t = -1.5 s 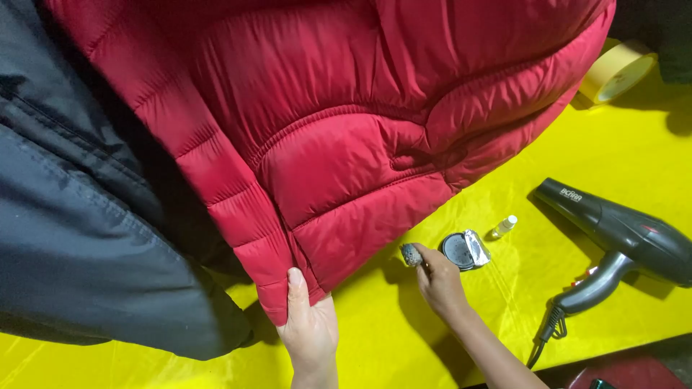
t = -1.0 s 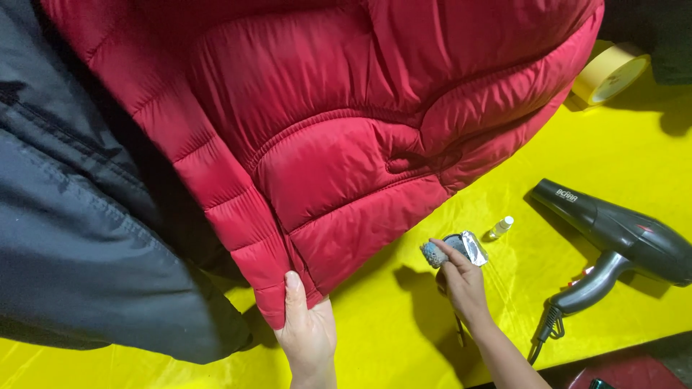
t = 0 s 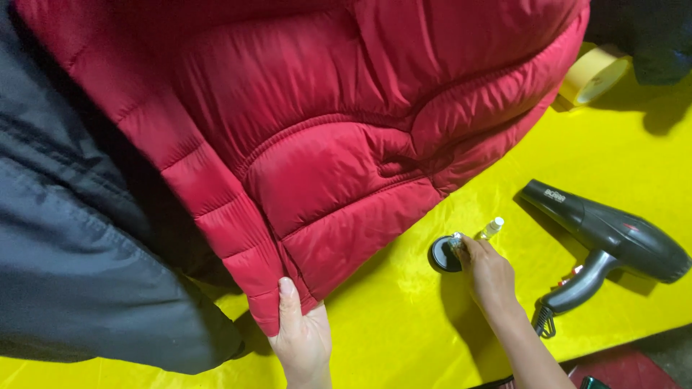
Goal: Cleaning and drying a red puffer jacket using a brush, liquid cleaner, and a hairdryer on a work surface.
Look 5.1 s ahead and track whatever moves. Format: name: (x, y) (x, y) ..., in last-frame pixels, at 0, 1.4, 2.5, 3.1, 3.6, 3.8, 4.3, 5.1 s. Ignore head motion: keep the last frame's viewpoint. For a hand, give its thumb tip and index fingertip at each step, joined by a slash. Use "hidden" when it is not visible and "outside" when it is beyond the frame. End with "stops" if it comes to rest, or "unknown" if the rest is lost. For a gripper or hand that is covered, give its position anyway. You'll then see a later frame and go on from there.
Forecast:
red puffer jacket: (330, 124) (360, 100) (349, 85) (331, 87) (353, 97) (344, 94) stops
small long-handled brush: (474, 265) (280, 228) (331, 203) (466, 146) (278, 198) (360, 128) (311, 184) (388, 134)
left hand: (285, 286)/(253, 259) (319, 261)/(309, 238) (328, 280)/(313, 260) (314, 274)/(286, 258) (309, 275)/(292, 250) (307, 275)/(287, 251) (311, 275)/(291, 253) (310, 279)/(289, 257)
right hand: (457, 251)/(462, 240) (275, 215)/(271, 194) (321, 191)/(320, 166) (456, 129)/(468, 110) (274, 186)/(267, 169) (361, 115)/(361, 105) (308, 174)/(307, 155) (388, 121)/(393, 102)

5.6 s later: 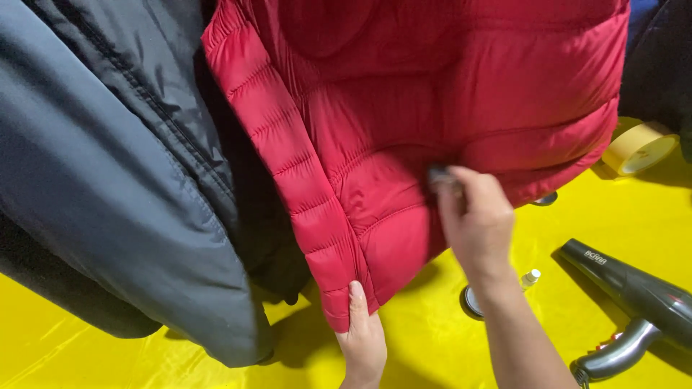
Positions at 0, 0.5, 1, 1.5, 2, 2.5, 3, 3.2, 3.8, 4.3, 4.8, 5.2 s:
red puffer jacket: (405, 138) (406, 151) (389, 155) (384, 152) (381, 149) (385, 146) (396, 148) (399, 148) (402, 140) stops
small long-handled brush: (450, 190) (460, 303) (426, 309) (431, 324) stops
small spray bottle with white top: (529, 280) (529, 280) (529, 280) (529, 280) (529, 280) (529, 277) (512, 260) (477, 246) (378, 204) (408, 195) (440, 185) (465, 178)
left hand: (364, 293)/(344, 275) (355, 288)/(335, 271) (347, 290)/(328, 273) (342, 289)/(318, 267) (342, 286)/(317, 269) (341, 288)/(319, 269) (363, 291)/(351, 281) (354, 289)/(330, 264) (357, 288)/(340, 261) (359, 287)/(342, 266) (356, 287)/(340, 259) (365, 295)/(352, 284)
right hand: (448, 183)/(452, 171) (453, 286)/(456, 273) (416, 290)/(420, 294) (503, 303)/(508, 289) (552, 319)/(566, 309) (520, 282)/(529, 271) (498, 267)/(506, 237) (401, 237)/(392, 209) (358, 214)/(353, 189) (410, 194)/(408, 174) (388, 207)/(387, 181) (462, 186)/(462, 158)

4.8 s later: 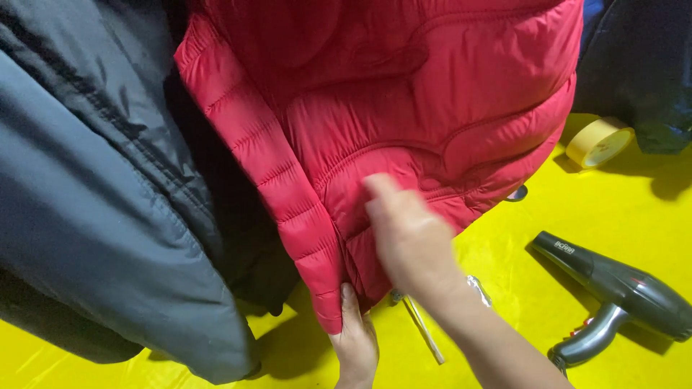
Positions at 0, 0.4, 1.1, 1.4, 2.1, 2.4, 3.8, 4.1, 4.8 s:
red puffer jacket: (378, 140) (377, 140) (370, 155) (367, 154) (361, 149) (363, 148) (390, 139) stops
small spray bottle with white top: (422, 182) (444, 173) (521, 272) (505, 276) (501, 286) stops
black hairdryer: (619, 289) (619, 289) (619, 289) (619, 289) (619, 289) (619, 290) hidden hidden (601, 281)
left hand: (345, 289)/(327, 263) (354, 297)/(341, 287) (337, 293)/(312, 274) (341, 293)/(316, 275) (331, 291)/(304, 274) (333, 292)/(307, 275) (350, 289)/(334, 270) stops
right hand: (373, 206)/(370, 181) (443, 181)/(441, 155) (513, 269)/(516, 263) (499, 277)/(503, 268) (563, 292)/(576, 285) (587, 316)/(628, 316) unknown

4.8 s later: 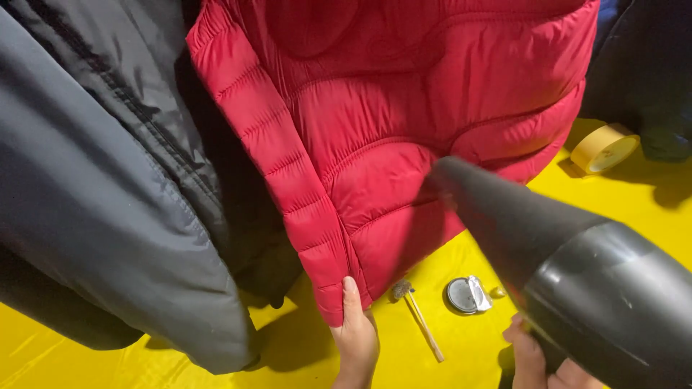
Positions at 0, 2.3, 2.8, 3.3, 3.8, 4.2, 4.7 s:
red puffer jacket: (389, 134) (394, 137) (391, 138) (390, 136) (378, 146) (370, 146) (365, 146)
black hairdryer: (600, 283) hidden (595, 281) (641, 232) (669, 296) (622, 295) (619, 287)
left hand: (348, 284)/(329, 266) (345, 287)/(329, 268) (342, 287)/(322, 269) (345, 287)/(326, 268) (344, 288)/(322, 272) (340, 287)/(318, 270) (336, 287)/(314, 271)

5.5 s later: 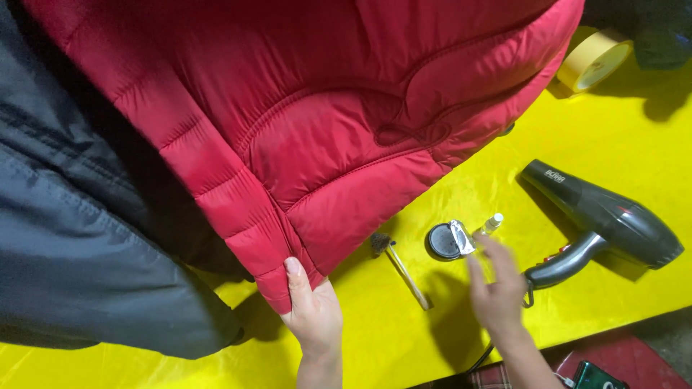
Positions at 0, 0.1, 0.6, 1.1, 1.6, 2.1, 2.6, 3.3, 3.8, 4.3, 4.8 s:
red puffer jacket: (322, 108) (321, 107) (318, 107) (316, 108) (314, 109) (321, 105) (342, 84) (337, 73) (318, 65) (331, 55) (306, 63)
small long-handled brush: (401, 270) (401, 270) (387, 250) (388, 259) (457, 240) (462, 239) (479, 237) (200, 124) outside (217, 31) (291, 73)
left hand: (295, 264)/(269, 249) (291, 266)/(264, 250) (287, 268)/(262, 249) (284, 270)/(257, 250) (286, 270)/(258, 252) (292, 270)/(268, 255) (299, 267)/(277, 249) (287, 285)/(269, 254) (310, 274)/(279, 259) (297, 279)/(267, 260) (298, 273)/(272, 251)
right hand: (470, 259)/(477, 238) (429, 268)/(431, 245) (374, 249)/(384, 234) (378, 255)/(383, 243) (444, 238)/(448, 226) (451, 240)/(460, 232) (461, 236)/(465, 222) (137, 133)/(140, 111) outside (193, 28)/(221, 30) (241, 66)/(277, 77)

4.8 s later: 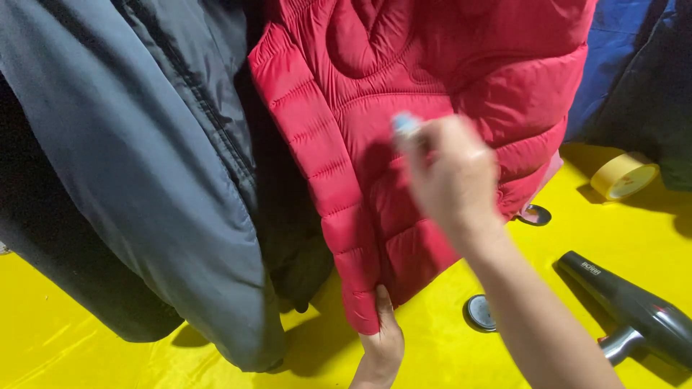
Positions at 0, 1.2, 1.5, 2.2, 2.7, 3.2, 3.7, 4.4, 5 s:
red puffer jacket: (422, 138) (435, 144) (432, 146) (431, 149) (426, 147) (434, 149) (426, 149) (436, 149) (432, 152)
small long-handled brush: (418, 143) (431, 108) (396, 122) (406, 164) (424, 135) (429, 111) (385, 171) (390, 114) (388, 141)
left hand: (382, 291)/(363, 269) (390, 298)/(370, 278) (394, 305)/(366, 280) (394, 309)/(367, 294) (389, 304)/(366, 290) stops
right hand: (406, 134)/(426, 143) (423, 105)/(443, 105) (383, 115)/(403, 117) (405, 151)/(415, 151) (419, 130)/(430, 128) (427, 113)/(443, 109) (385, 166)/(397, 165) (389, 110)/(409, 114) (400, 140)/(409, 146)

